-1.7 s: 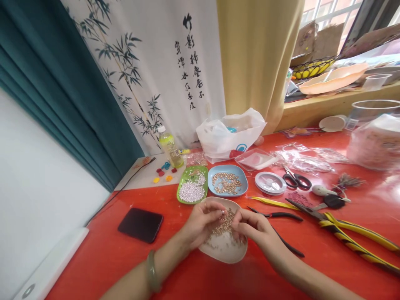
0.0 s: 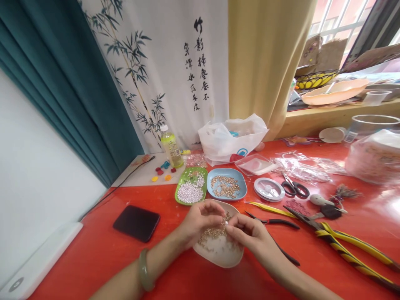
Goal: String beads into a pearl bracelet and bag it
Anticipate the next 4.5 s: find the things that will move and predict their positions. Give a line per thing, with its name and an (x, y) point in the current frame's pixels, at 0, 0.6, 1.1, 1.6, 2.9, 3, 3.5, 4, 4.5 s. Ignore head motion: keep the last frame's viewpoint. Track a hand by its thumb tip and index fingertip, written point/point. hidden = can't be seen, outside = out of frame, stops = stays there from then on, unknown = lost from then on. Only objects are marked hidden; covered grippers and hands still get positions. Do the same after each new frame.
clear beading thread with strung beads: (226, 223) (237, 213) (238, 211) (224, 220) (225, 216) stops
left hand: (223, 217)/(221, 214) (214, 204)/(215, 204) (218, 219)/(222, 221) (223, 208)/(223, 208) stops
right hand: (225, 226)/(230, 236) (237, 215)/(240, 224) (237, 214)/(239, 222) (225, 223)/(228, 232) (225, 220)/(231, 230) (225, 219)/(229, 230) (225, 218)/(227, 227) stops

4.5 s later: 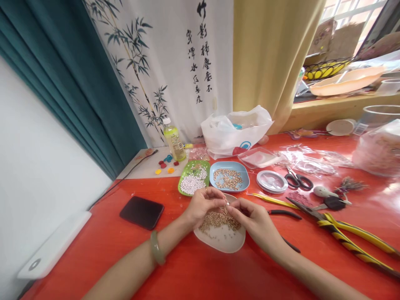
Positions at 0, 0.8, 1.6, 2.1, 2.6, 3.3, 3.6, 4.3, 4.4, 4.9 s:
clear beading thread with strung beads: (227, 204) (229, 205) (230, 203) (229, 204) (230, 205) (230, 206) (230, 206) (229, 204) (230, 200) (222, 134)
left hand: (227, 201)/(223, 198) (226, 197)/(226, 197) (194, 188)/(197, 187) (198, 190)/(198, 192) (225, 196)/(225, 195) (224, 198)/(222, 196) (225, 198)/(223, 196) (231, 200)/(230, 200) (230, 194)/(229, 195) (220, 132)/(219, 135)
right hand: (228, 206)/(229, 215) (228, 206)/(230, 214) (230, 206)/(232, 214) (230, 206)/(232, 214) (231, 208)/(233, 217) (230, 209)/(235, 220) (231, 208)/(235, 219) (229, 208)/(231, 214) (228, 208)/(228, 210) (217, 194)/(216, 197)

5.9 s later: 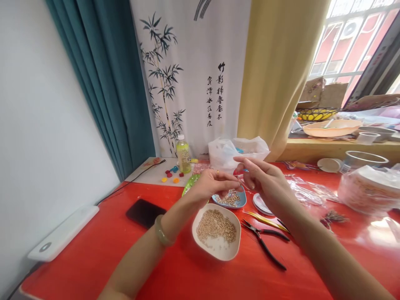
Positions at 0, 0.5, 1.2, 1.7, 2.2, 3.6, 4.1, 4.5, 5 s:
clear beading thread with strung beads: (241, 180) (224, 180) (224, 187) (223, 189) (223, 186) (226, 184) stops
left hand: (240, 184)/(238, 186) (223, 171)/(221, 173) (225, 187)/(225, 185) (224, 192)/(226, 188) (223, 187)/(223, 185) (226, 186)/(227, 182) (223, 186)/(226, 181) stops
right hand: (243, 163)/(233, 166) (224, 189)/(220, 189) (224, 188)/(225, 200) (224, 188)/(228, 200) (228, 187)/(229, 197) (230, 187)/(224, 192) (228, 185)/(223, 191) (228, 186)/(224, 193) (230, 184)/(224, 187)

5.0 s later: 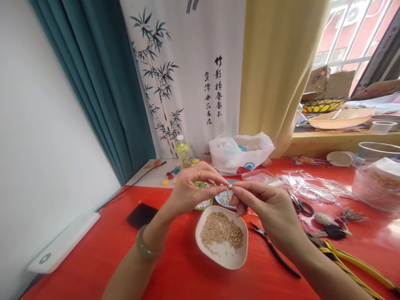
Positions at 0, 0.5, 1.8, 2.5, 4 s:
left hand: (224, 188)/(228, 185) (227, 190)/(230, 184) (229, 190)/(232, 185) (225, 188)/(236, 188) (225, 180)/(221, 197)
right hand: (233, 188)/(227, 190) (235, 189)/(228, 190) (236, 192)/(228, 193) (230, 203)/(230, 207) (233, 193)/(227, 199)

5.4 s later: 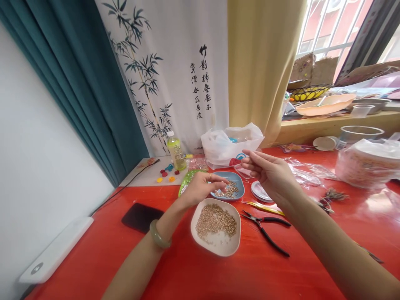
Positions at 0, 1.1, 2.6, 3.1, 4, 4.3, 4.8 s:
clear beading thread with strung beads: (229, 183) (220, 186) (236, 202) (235, 202) (237, 201) (236, 200) (217, 199)
small gold bead: hidden hidden hidden hidden hidden (218, 205) (215, 196)
left hand: (227, 184)/(229, 185) (219, 187)/(219, 189) (223, 221)/(223, 221) (222, 210)/(220, 208) (213, 208)/(222, 209) (219, 206)/(217, 205) (214, 199)/(213, 196)
right hand: (251, 152)/(245, 151) (269, 151)/(267, 150) (239, 200)/(241, 206) (236, 202)/(238, 207) (238, 199)/(239, 206) (237, 199)/(239, 205) (219, 201)/(219, 207)

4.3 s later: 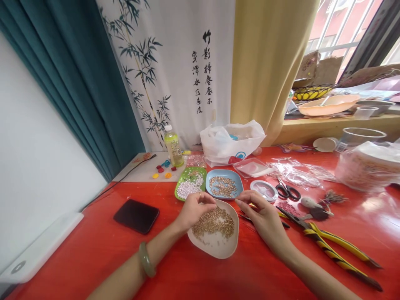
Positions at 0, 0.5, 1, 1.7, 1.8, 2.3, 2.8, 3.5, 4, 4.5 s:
clear beading thread with strung beads: (236, 201) (216, 199) (215, 211) (215, 210) (215, 210) (213, 206) (215, 207) (215, 208) stops
small gold bead: (216, 205) (213, 196) (210, 198) (213, 201) (213, 201) (210, 196) hidden hidden hidden hidden
left hand: (217, 205)/(215, 204) (213, 199)/(211, 195) (210, 199)/(209, 198) (212, 203)/(210, 200) (212, 202)/(210, 200) (208, 196)/(207, 193) (186, 190)/(187, 187) (185, 185)/(189, 184) unknown
right hand: (237, 200)/(238, 205) (218, 201)/(217, 207) (216, 211)/(221, 221) (217, 213)/(220, 221) (217, 213)/(220, 220) (214, 209)/(215, 216) (217, 208)/(218, 215) (216, 209)/(218, 216) (216, 210)/(218, 218) (217, 211)/(219, 219)

